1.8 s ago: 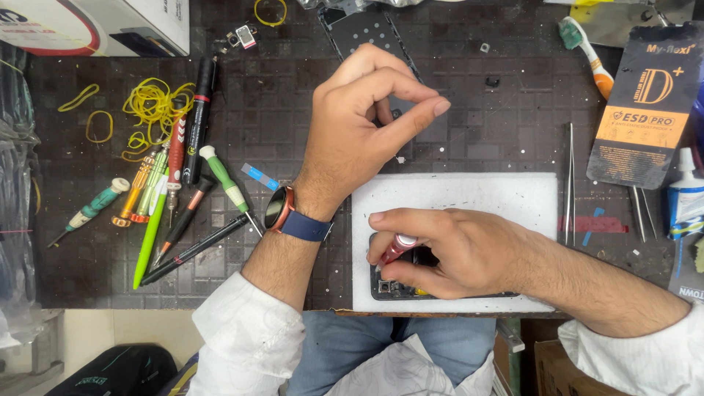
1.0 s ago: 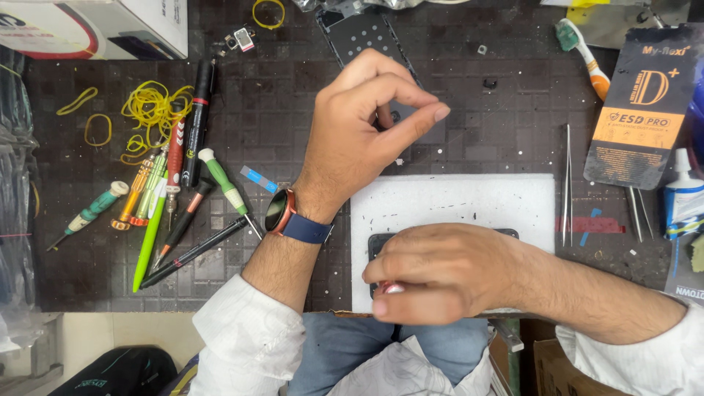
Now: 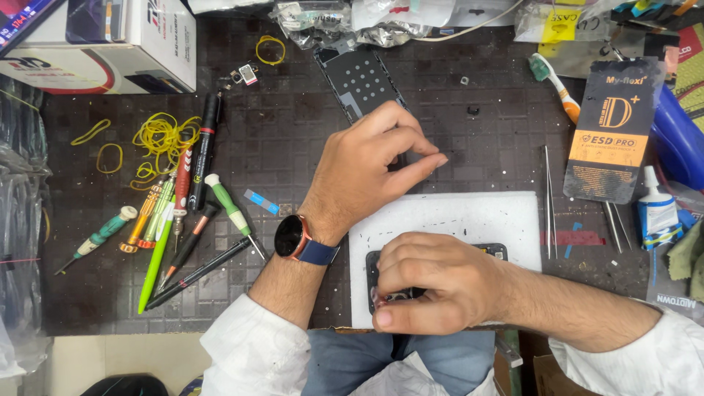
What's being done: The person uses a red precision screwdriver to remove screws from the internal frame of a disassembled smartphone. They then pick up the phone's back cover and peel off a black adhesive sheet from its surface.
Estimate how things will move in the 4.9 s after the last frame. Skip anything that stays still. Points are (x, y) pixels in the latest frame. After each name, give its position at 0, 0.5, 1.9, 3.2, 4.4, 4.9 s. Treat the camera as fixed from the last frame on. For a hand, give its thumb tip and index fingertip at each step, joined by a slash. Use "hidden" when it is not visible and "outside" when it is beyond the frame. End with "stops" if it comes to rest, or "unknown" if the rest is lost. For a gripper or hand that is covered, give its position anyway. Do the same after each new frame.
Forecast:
red precision screwdriver: (381, 303) (389, 301) (393, 310) (390, 307) (386, 312) (411, 255)
left hand: (441, 161)/(426, 153) (440, 159)/(426, 154) (441, 150)/(428, 144) (320, 75)/(306, 101) (344, 82)/(327, 105) (337, 80)/(323, 105)
right hand: (375, 319)/(373, 313) (380, 310)/(393, 307) (383, 317)/(395, 320) (381, 318)/(381, 326) (384, 306)/(394, 323) (402, 280)/(419, 271)

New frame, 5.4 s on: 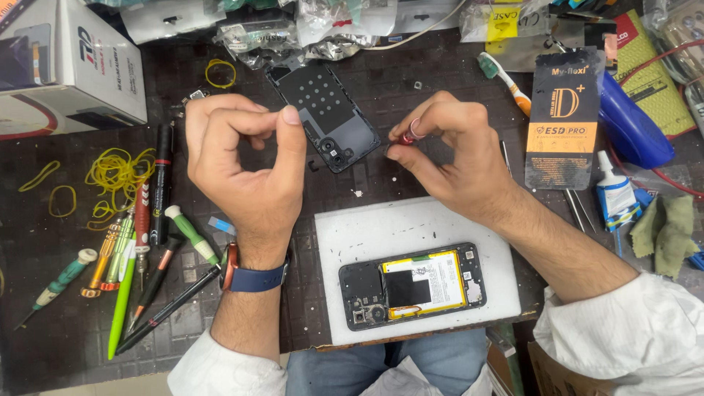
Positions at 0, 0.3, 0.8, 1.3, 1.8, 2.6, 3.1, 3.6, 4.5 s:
red precision screwdriver: (409, 134) (408, 133) (356, 253) (354, 266) (355, 267) (356, 265) (355, 265) hidden hidden
right hand: (396, 150)/(422, 124) (397, 144)/(426, 120) (354, 254)/(335, 211) (349, 279)/(335, 241) (349, 281)/(338, 242) (350, 280)/(339, 242) (351, 282)/(339, 242) (365, 355)/(333, 367) (373, 371)/(343, 387)

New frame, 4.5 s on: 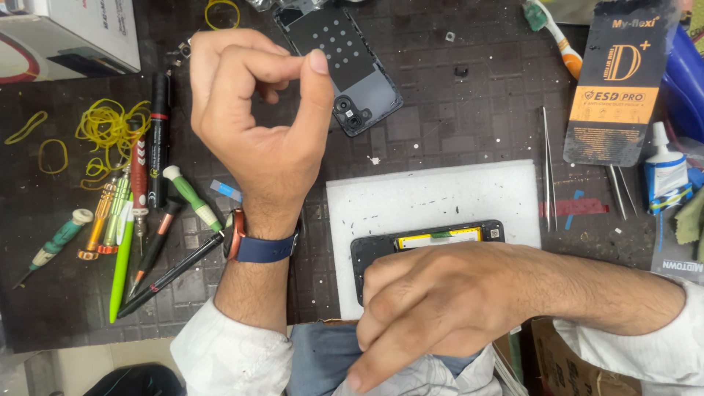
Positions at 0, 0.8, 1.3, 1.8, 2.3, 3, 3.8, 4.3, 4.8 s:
left hand: (319, 52)/(297, 78) (317, 53)/(295, 78) (317, 54)/(295, 79) (319, 54)/(298, 80) (325, 54)/(302, 78) (323, 53)/(300, 74) (326, 56)/(304, 73) (342, 67)/(321, 84) (379, 142)/(387, 104)
right hand: (393, 365)/(363, 387) (386, 369)/(376, 369) (388, 375)/(378, 367) (389, 366)/(398, 354) (404, 366)/(411, 363) (387, 341)/(404, 348) (381, 366)/(378, 358) (379, 363)/(384, 356) (374, 369)/(372, 355)

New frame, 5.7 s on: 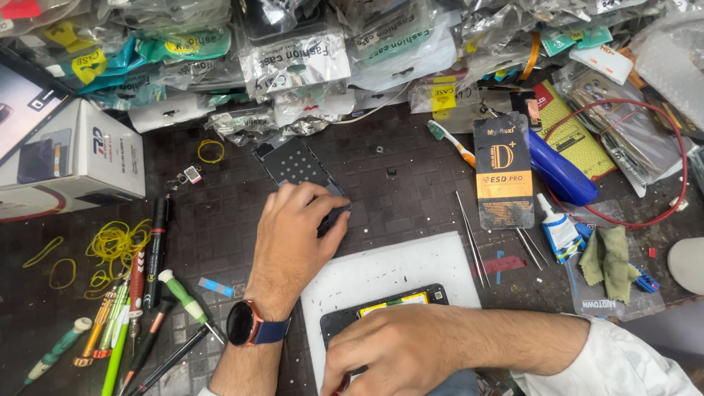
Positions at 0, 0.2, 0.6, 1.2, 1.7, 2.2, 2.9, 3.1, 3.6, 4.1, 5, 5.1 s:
red precision screwdriver: hidden (342, 387) (342, 392) outside (330, 385) (318, 372) (403, 177) (399, 179) (400, 179) (395, 188) (367, 288) hidden
left hand: (346, 217)/(343, 204) (346, 215)/(342, 207) (347, 213)/(340, 210) (331, 197)/(326, 191) (330, 191)/(324, 179) (317, 189)/(325, 182) (343, 202)/(356, 199) (347, 203)/(360, 198) (349, 205)/(360, 198) (348, 205)/(357, 194) (316, 194)/(348, 186) (311, 193)/(344, 185)
right hand: outside outside outside outside outside (342, 383)/(290, 360) (383, 192)/(437, 130) (381, 193)/(430, 129) (383, 194)/(425, 132) (379, 204)/(416, 149) (357, 306)/(363, 255) (352, 347)/(344, 306)

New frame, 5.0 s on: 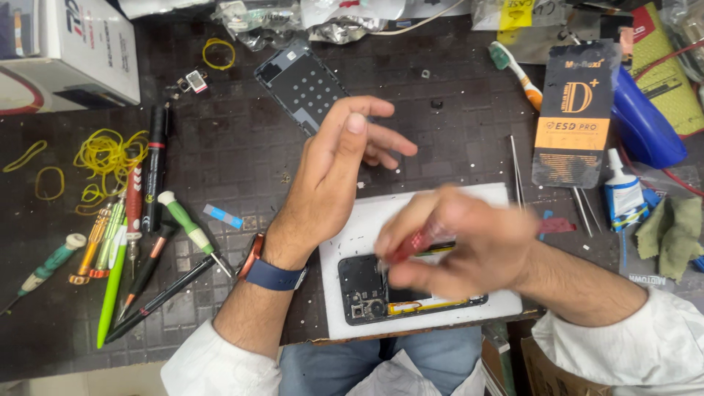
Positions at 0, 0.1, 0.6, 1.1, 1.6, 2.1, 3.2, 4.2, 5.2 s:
red precision screwdriver: (414, 244) hidden hidden hidden hidden (365, 354) (371, 344) (371, 340) (379, 342)
left hand: (353, 116)/(389, 112) (347, 115)/(385, 110) (341, 114)/(380, 113) (337, 114)/(376, 112) (340, 115)/(377, 114) (333, 114)/(373, 112) (337, 113)/(369, 110) (343, 114)/(370, 112) (337, 112)/(365, 115)
right hand: (393, 260)/(422, 204) (380, 304)/(383, 262) (366, 325)/(351, 304) (363, 317)/(360, 286) (357, 326)/(352, 304) (361, 364)/(355, 384) (357, 344)/(369, 353) (371, 348)/(386, 343) (376, 343)/(398, 338)

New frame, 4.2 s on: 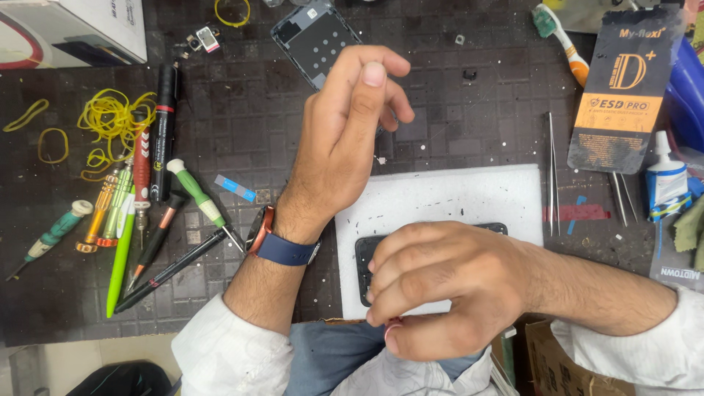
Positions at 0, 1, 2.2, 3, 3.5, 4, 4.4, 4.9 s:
red precision screwdriver: (393, 327) (400, 328) (399, 330) (388, 316) (421, 248) (466, 116) (454, 112) (452, 111)
left hand: (373, 70)/(402, 69) (367, 67)/(396, 73) (361, 59)/(379, 63) (368, 61)/(380, 64) (365, 60)/(380, 62) (363, 59)/(379, 59) stops
right hand: (390, 334)/(411, 333) (396, 329)/(422, 327) (392, 319)/(417, 335) (393, 329)/(402, 321) (415, 270)/(436, 250) (442, 127)/(492, 88) (431, 120)/(475, 91) (431, 120)/(475, 92)

